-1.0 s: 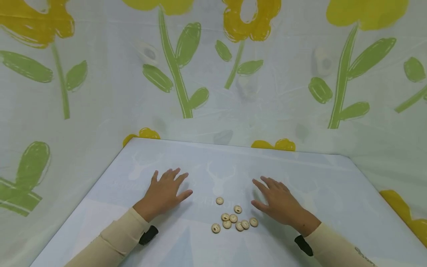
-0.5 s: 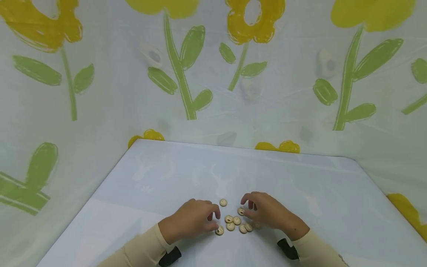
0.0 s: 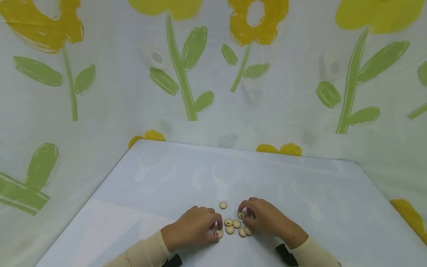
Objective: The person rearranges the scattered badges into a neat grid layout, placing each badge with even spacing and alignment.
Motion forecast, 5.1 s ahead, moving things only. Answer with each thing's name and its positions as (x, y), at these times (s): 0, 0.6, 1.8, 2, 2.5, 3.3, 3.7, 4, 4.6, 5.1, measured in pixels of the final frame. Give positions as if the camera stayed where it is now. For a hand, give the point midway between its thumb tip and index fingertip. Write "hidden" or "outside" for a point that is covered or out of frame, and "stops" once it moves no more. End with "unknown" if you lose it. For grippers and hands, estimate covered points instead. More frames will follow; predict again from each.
round wooden badge with dark mark: (241, 215) (244, 217) (249, 206) stops
right hand: (240, 219) (242, 220) (248, 209) (248, 209) (247, 210) (246, 209) (246, 210) (246, 209) (250, 215) (254, 225)

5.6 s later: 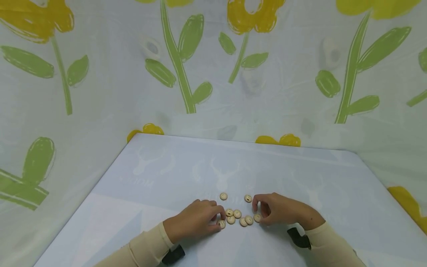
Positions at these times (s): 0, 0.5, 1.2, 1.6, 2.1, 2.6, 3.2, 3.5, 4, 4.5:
round wooden badge: (258, 218) (258, 218) (256, 218) (255, 217) (255, 213) (255, 205) (256, 201) stops
right hand: (256, 218) (256, 219) (254, 220) (254, 220) (253, 216) (254, 209) (256, 204) stops

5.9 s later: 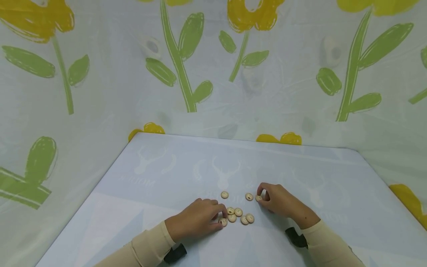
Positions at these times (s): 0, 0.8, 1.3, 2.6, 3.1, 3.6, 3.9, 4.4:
right hand: (257, 202) (257, 200) (256, 201) (250, 216) (250, 220) stops

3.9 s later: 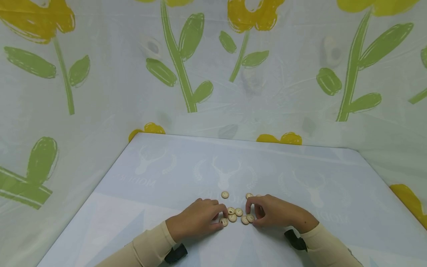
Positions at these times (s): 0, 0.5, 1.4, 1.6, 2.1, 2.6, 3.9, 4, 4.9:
round wooden badge: (250, 218) (250, 218) (250, 218) (250, 218) (250, 219) (250, 218) (254, 209) (254, 209) (258, 204)
right hand: (249, 221) (249, 221) (249, 221) (249, 221) (249, 221) (249, 220) (251, 212) (252, 212) (256, 207)

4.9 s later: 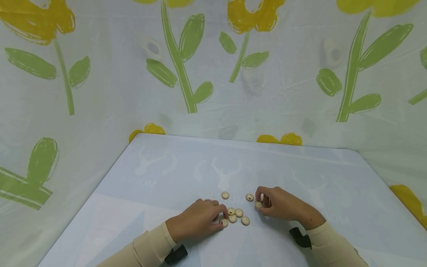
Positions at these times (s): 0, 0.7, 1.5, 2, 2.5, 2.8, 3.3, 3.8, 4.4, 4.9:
round wooden badge: (258, 205) (262, 202) (265, 200) (267, 200) stops
right hand: (256, 208) (261, 205) (264, 203) (266, 203) stops

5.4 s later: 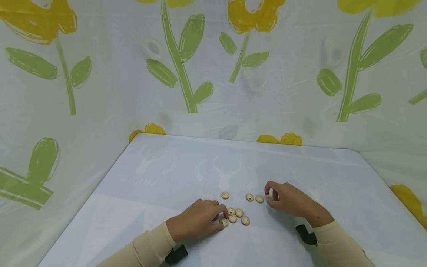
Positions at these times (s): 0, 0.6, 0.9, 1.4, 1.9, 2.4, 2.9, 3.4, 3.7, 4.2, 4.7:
right hand: (266, 201) (260, 204) (256, 208) (250, 214) (246, 219) (243, 222) (243, 224) (243, 225) (243, 225) (243, 223) (246, 218)

